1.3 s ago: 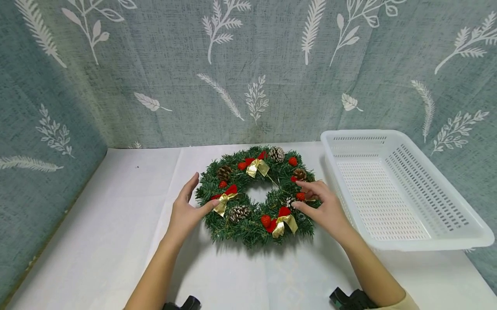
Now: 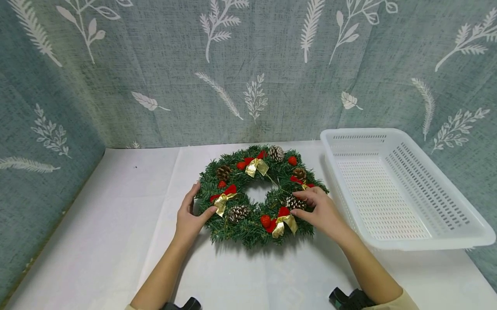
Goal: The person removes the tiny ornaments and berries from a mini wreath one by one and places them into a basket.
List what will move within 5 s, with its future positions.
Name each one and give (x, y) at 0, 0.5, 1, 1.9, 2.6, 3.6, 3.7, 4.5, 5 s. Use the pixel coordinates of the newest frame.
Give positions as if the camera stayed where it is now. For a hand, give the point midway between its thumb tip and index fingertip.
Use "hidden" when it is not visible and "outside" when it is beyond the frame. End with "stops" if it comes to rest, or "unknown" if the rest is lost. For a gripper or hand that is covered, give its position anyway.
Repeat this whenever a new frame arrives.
white-tipped pine cone: (295, 203) (295, 204) (296, 202) (299, 196) (303, 195) (319, 187) (323, 186) (349, 173) (368, 168)
right hand: (286, 203) (286, 205) (286, 203) (290, 198) (294, 195) (310, 190) (313, 189) (340, 176) (359, 170)

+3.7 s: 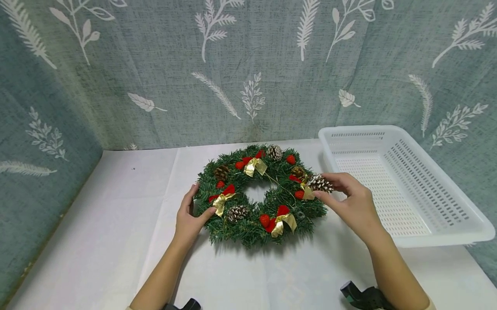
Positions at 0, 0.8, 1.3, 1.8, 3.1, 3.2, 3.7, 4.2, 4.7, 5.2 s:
white-tipped pine cone: (322, 184) (347, 171) (367, 165) (383, 162) (356, 202) stops
right hand: (312, 187) (338, 174) (358, 168) (373, 163) (382, 160) (382, 159) (375, 160) (369, 162) (350, 168) (330, 175)

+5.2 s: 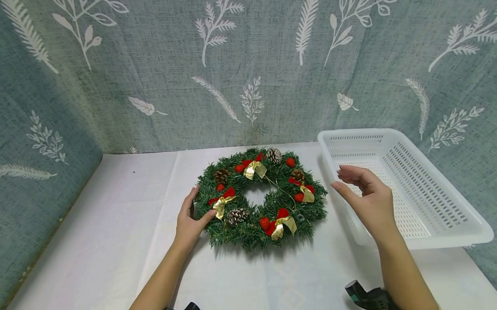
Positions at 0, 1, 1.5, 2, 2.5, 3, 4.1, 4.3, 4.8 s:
right hand: (329, 177) (305, 187) (293, 192) (292, 195) (293, 197) (292, 199) (293, 195) stops

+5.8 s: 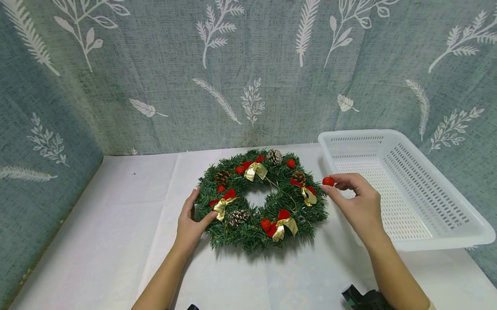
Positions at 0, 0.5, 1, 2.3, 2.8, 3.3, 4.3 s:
small red berry ornament: (328, 182) (350, 173) (368, 167) (383, 188) stops
right hand: (318, 184) (340, 176) (358, 169) (385, 162) (377, 163) (352, 168) (316, 182)

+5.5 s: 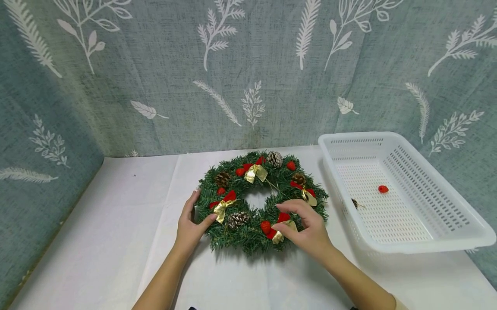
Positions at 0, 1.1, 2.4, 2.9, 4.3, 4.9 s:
small red berry ornament: (266, 226) (266, 227) (269, 228) (270, 227) (312, 197) (355, 179)
right hand: (268, 217) (256, 229) (258, 231) (260, 231) (303, 199) (346, 180)

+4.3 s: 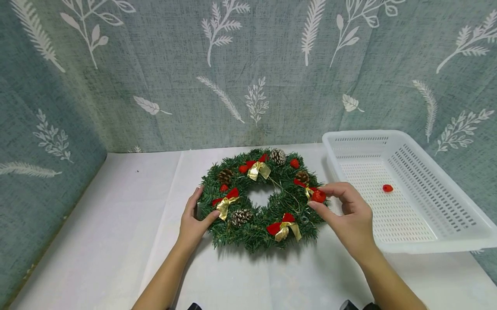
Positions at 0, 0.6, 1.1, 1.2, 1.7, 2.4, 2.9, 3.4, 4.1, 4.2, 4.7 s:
small red berry ornament: (318, 197) (366, 180) (401, 176) (408, 174) (432, 169) (420, 165) (413, 165) (396, 185) (396, 185) (396, 185) hidden
right hand: (307, 198) (351, 179) (385, 171) (390, 170) (412, 162) (406, 159) (402, 159) (403, 159) (396, 159) (395, 160) (376, 165)

